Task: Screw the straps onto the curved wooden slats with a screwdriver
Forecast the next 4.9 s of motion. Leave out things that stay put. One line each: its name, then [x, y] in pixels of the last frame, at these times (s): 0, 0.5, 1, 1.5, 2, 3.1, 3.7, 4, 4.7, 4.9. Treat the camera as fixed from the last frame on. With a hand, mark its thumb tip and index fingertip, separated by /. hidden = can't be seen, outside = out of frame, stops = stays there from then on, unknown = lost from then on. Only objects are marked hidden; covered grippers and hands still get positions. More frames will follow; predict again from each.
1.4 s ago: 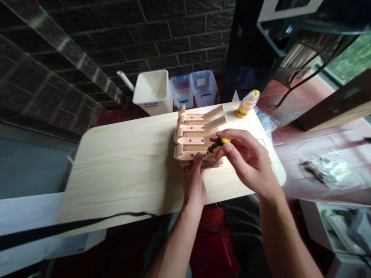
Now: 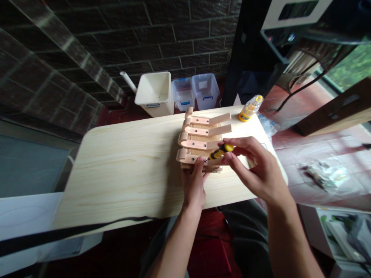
yellow and black screwdriver: [221, 151] [221, 153] [221, 154] [222, 155] [222, 154] [222, 158] [222, 157] [221, 157] [222, 161] [226, 162]
left hand: [202, 156]/[196, 152] [203, 156]/[197, 151] [204, 156]/[198, 152] [204, 157]/[199, 154] [204, 158]/[195, 155] [205, 158]/[201, 155] [205, 158]/[200, 155] [205, 158]/[201, 156] [205, 158]/[202, 156] [202, 158]/[198, 155]
right hand: [223, 161]/[222, 144] [227, 160]/[221, 147] [226, 159]/[218, 149] [225, 160]/[221, 152] [226, 162]/[225, 152] [227, 162]/[224, 155] [228, 160]/[226, 152] [227, 163]/[224, 155] [226, 167]/[221, 160] [231, 174]/[229, 164]

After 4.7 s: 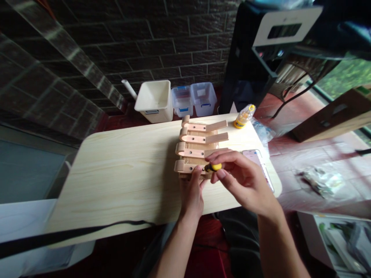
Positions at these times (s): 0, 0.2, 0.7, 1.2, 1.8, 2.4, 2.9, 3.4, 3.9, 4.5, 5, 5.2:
yellow and black screwdriver: [213, 167] [217, 168] [208, 166] [208, 162] [213, 162] [208, 162] [205, 164] [206, 162] [207, 161] [212, 161] stops
left hand: [200, 164]/[198, 162] [198, 164]/[194, 161] [193, 163]/[186, 157] [193, 163]/[186, 157] [194, 163]/[185, 158] [194, 162]/[185, 155] [194, 162]/[187, 155] stops
right hand: [217, 173]/[212, 166] [221, 179]/[219, 170] [212, 176]/[211, 166] [212, 172]/[213, 165] [218, 171]/[219, 164] [214, 171]/[201, 157] [208, 173]/[196, 156] [207, 171]/[199, 155] [210, 169]/[204, 159] [214, 168]/[215, 160] [215, 166]/[209, 157] [214, 166]/[211, 157]

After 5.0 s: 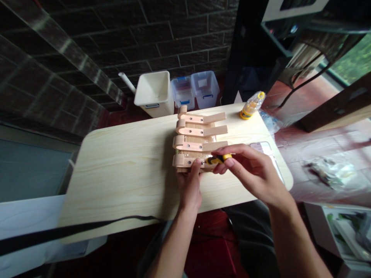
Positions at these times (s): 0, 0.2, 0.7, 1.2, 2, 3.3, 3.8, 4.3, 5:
right hand: [224, 163]/[217, 153] [222, 163]/[219, 153] [225, 163]/[220, 152] [227, 164]/[220, 154] [228, 162]/[222, 153] [226, 166]/[224, 155] [226, 165]/[222, 157] [226, 164]/[225, 156] [228, 162]/[221, 152]

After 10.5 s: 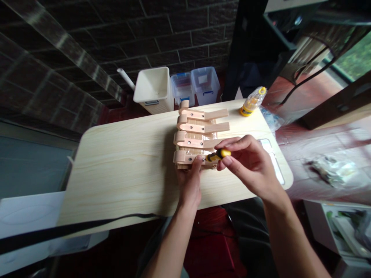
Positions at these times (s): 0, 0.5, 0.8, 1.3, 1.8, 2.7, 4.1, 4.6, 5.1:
yellow and black screwdriver: [219, 155] [218, 155] [219, 153] [218, 154] [220, 154] [220, 154] [229, 159] [227, 166] [222, 167]
left hand: [202, 154]/[192, 148] [202, 154]/[192, 149] [202, 155]/[190, 148] [201, 154]/[190, 148] [201, 154]/[191, 148] [201, 154]/[192, 147] [200, 157]/[189, 153] [196, 155]/[181, 149] [193, 151]/[178, 141]
right hand: [223, 162]/[228, 153] [225, 158]/[229, 153] [224, 158]/[229, 153] [225, 160]/[224, 151] [225, 161]/[227, 151] [226, 159]/[226, 153] [231, 166]/[222, 157] [226, 171]/[225, 170] [217, 172]/[218, 172]

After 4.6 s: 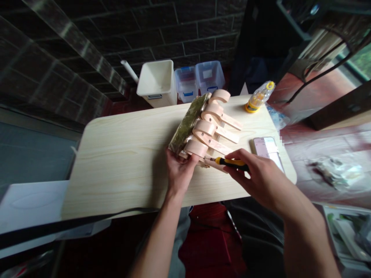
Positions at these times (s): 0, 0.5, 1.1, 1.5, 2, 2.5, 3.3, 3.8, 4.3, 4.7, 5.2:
yellow and black screwdriver: [230, 163] [224, 164] [225, 163] [225, 160] [228, 160] [214, 152] [203, 152] [203, 147] [209, 148] [202, 157] [195, 156]
curved wooden slat assembly: [203, 130] [200, 128] [201, 129] [201, 129] [197, 132] [193, 134] [188, 137] [189, 135] [186, 138] [188, 137] [185, 137]
left hand: [198, 150]/[183, 144] [195, 146]/[180, 136] [196, 146]/[181, 136] [197, 147]/[183, 138] unknown
right hand: [228, 168]/[227, 166] [219, 169]/[220, 168] [223, 170]/[222, 165] [221, 166]/[224, 164] [223, 167]/[223, 162] [206, 156]/[210, 154] [193, 155]/[204, 156] [194, 148]/[201, 151] [202, 147]/[208, 149] [201, 163]/[197, 157] [198, 161]/[188, 143]

